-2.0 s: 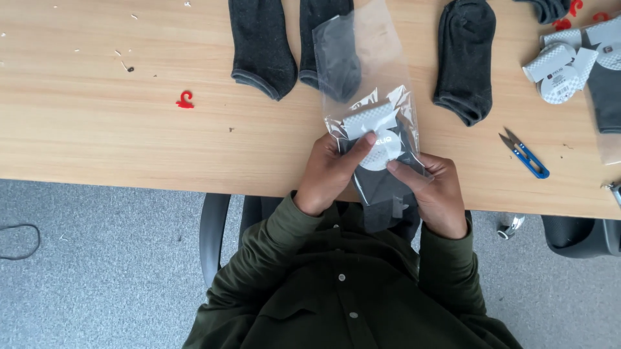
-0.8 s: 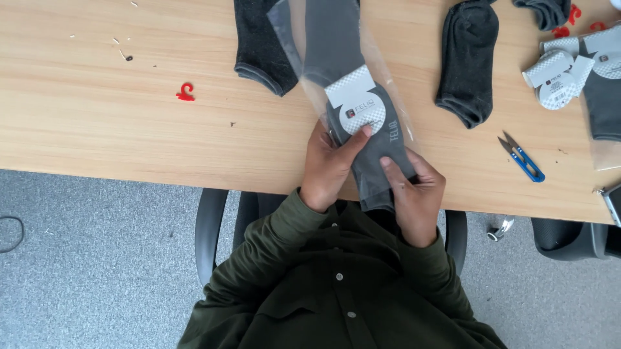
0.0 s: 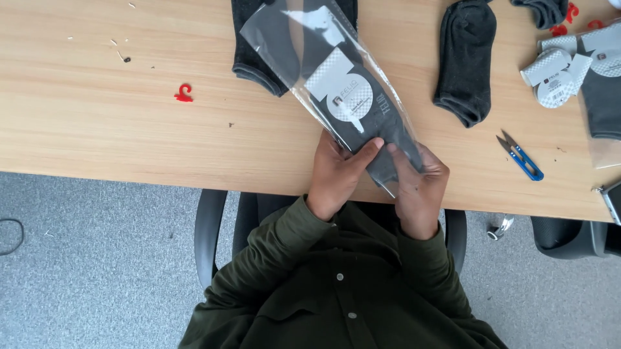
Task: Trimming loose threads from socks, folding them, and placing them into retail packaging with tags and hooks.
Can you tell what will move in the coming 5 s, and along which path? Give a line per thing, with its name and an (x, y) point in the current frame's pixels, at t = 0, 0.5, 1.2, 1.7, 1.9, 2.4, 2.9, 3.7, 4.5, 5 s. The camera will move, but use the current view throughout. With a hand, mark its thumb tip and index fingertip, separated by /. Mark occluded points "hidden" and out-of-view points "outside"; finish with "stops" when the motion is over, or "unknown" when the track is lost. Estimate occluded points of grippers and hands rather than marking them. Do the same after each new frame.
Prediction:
dark socks with label in clear plastic bag: (355, 111) (350, 101) (354, 103) (345, 110) (340, 110) (353, 123) (356, 138) (356, 143) (352, 131) (353, 136)
left hand: (382, 139)/(359, 113) (377, 134)/(353, 107) (384, 139)/(359, 107) (364, 131)/(335, 109) (366, 130)/(330, 100) (378, 152)/(349, 118) (393, 167)/(360, 126) (376, 171)/(353, 135) (386, 162)/(356, 120) (372, 191)/(360, 136)
right hand: (392, 143)/(394, 133) (392, 136)/(393, 134) (391, 128)/(392, 148) (387, 139)/(393, 125) (392, 144)/(390, 137) (413, 144)/(416, 132) (420, 140)/(420, 136) (414, 158)/(411, 170) (407, 169)/(403, 167) (436, 196)/(423, 191)

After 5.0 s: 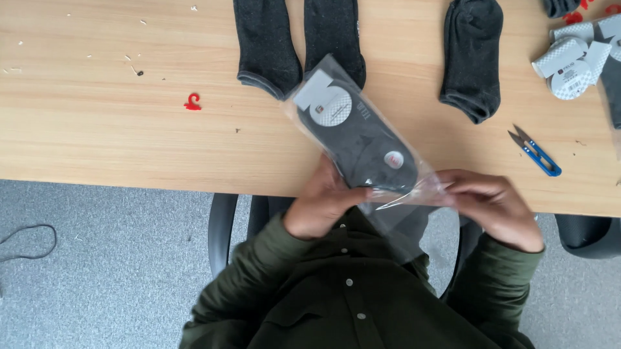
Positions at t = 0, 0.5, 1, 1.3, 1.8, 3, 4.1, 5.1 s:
dark socks with label in clear plastic bag: (356, 136) (355, 159) (356, 167) (359, 168) (361, 171) (379, 139) (363, 125) (405, 173)
left hand: (375, 190)/(363, 136) (336, 211)/(339, 185) (337, 218)/(341, 199) (341, 216)/(348, 217) (358, 222)/(354, 174) (378, 186)/(369, 144) (381, 150)/(369, 113) (373, 116)/(378, 95)
right hand: (443, 194)/(430, 189) (376, 205)/(369, 182) (369, 228)/(361, 202) (378, 227)/(364, 207) (384, 233)/(374, 211) (394, 204)/(391, 167) (398, 205)/(393, 171) (429, 102)/(433, 93)

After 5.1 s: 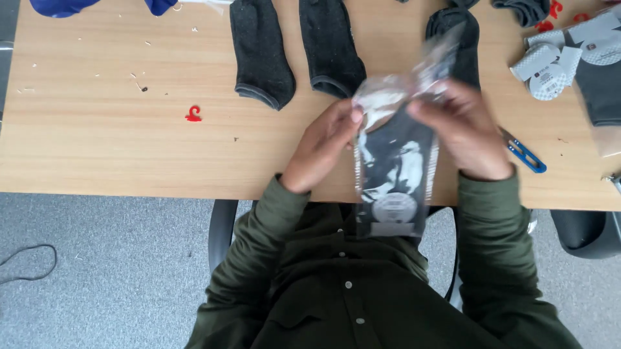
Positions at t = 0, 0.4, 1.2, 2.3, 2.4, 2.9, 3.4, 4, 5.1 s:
dark socks with label in clear plastic bag: (393, 170) (367, 181) (373, 187) (370, 190) (371, 189) (376, 151) (368, 168) (373, 166) (372, 177)
small red plastic hook: (194, 114) (194, 114) (194, 114) (194, 114) (194, 114) (194, 114) (196, 115) (307, 143) (424, 153)
left hand: (359, 117)/(365, 100) (347, 116)/(353, 109) (334, 140)/(344, 138) (333, 206)/(367, 199) (348, 216)/(368, 218) (366, 127)/(356, 113) (200, 115)/(191, 100) (300, 148)/(295, 138) (363, 154)/(339, 124)
right hand: (411, 103)/(413, 95) (391, 117)/(390, 105) (408, 143)/(388, 137) (388, 188)/(367, 177) (387, 188)/(365, 177) (417, 160)/(441, 121) (378, 170)/(377, 155) (397, 169)/(396, 153) (428, 154)/(431, 147)

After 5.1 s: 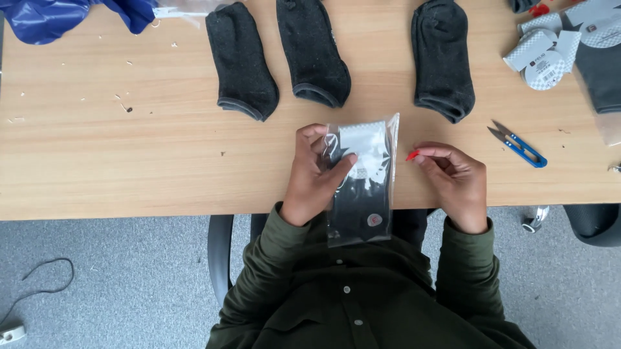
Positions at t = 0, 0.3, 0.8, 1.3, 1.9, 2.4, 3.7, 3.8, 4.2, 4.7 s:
dark socks with label in clear plastic bag: (362, 182) (362, 189) (371, 205) (379, 216) (376, 219) (378, 224) (379, 233) stops
small red plastic hook: (413, 155) (427, 161) (466, 180) (396, 180) (382, 185) (389, 190) (389, 212) (390, 212) (376, 214) (394, 218)
left hand: (351, 160)/(324, 131) (355, 179)/(353, 152) (363, 194)/(362, 175) (379, 206)/(354, 153) (374, 206)/(359, 167) (378, 210)/(363, 184) (375, 229)/(359, 202) (374, 229)/(358, 202) (381, 228)/(372, 206) (379, 233)/(368, 211)
right hand: (418, 155)/(420, 148) (433, 157)/(429, 157) (474, 179)/(465, 175) (410, 188)/(392, 169) (393, 188)/(381, 169) (402, 193)/(390, 178) (405, 212)/(402, 200) (405, 212)/(402, 199) (394, 215)/(390, 200) (417, 225)/(394, 204)

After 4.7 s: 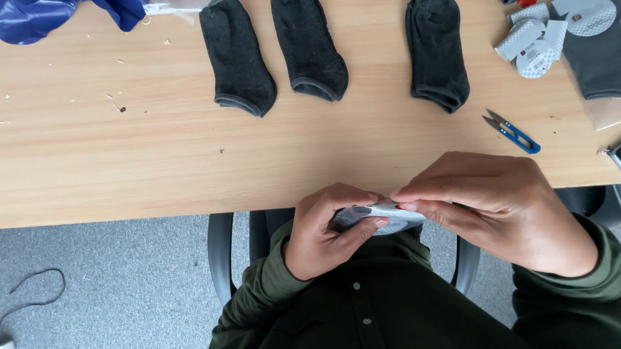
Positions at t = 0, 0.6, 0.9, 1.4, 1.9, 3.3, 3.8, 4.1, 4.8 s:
dark socks with label in clear plastic bag: (381, 221) (381, 222) (381, 221) (380, 224) (386, 226) (362, 195) (361, 185) (367, 190) (371, 160)
small red plastic hook: (400, 205) (395, 202) (393, 200) (391, 185) (402, 184) (354, 132) (349, 123) (368, 152) (366, 78)
left hand: (383, 222)/(372, 200) (378, 219)/(364, 197) (379, 216)/(365, 196) (375, 212)/(362, 182) (383, 214)/(371, 194) (352, 166)/(342, 134) (347, 122)/(354, 115) (363, 151)/(371, 138) (352, 119)/(324, 85)
right hand: (422, 211)/(399, 192) (408, 198)/(400, 191) (404, 198)/(395, 189) (429, 187)/(414, 146) (403, 187)/(403, 185) (373, 212)/(359, 188) (370, 196)/(356, 183) (371, 203)/(357, 190) (377, 181)/(367, 166)

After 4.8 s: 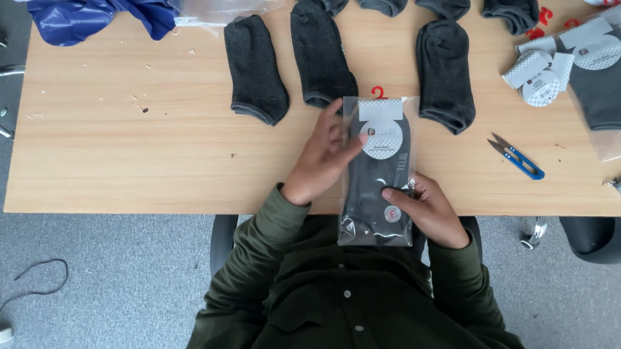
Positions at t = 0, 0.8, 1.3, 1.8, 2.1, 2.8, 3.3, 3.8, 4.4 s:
dark socks with label in clear plastic bag: (378, 172) (151, 115) (142, 94) (149, 94) stops
small red plastic hook: (379, 93) (134, 53) (136, 37) (152, 30) (152, 30) (152, 30) hidden hidden hidden
dark grey ankle sock: (445, 76) (445, 76) (445, 76) (472, 72) (510, 109) (376, 153) (359, 139) (360, 141) (347, 138)
blue thread snips: (518, 158) (518, 158) (518, 158) (518, 158) (518, 158) (518, 158) (485, 170) (438, 168) (429, 166)
left hand: (363, 131)/(339, 98) (142, 101)/(110, 69) (188, 107)/(165, 81) (234, 110)/(223, 86) (376, 174)/(359, 134) (338, 164)/(332, 135) (354, 182)/(360, 164) (336, 185)/(344, 176) (390, 177)/(394, 170)
right hand: (383, 192)/(375, 178) (423, 163)/(416, 151) (426, 158)/(422, 146) (458, 123)/(456, 115) (482, 128)/(481, 117) (505, 152)/(527, 134) (488, 154)/(492, 157) (447, 148)/(445, 150) (432, 148)/(427, 146)

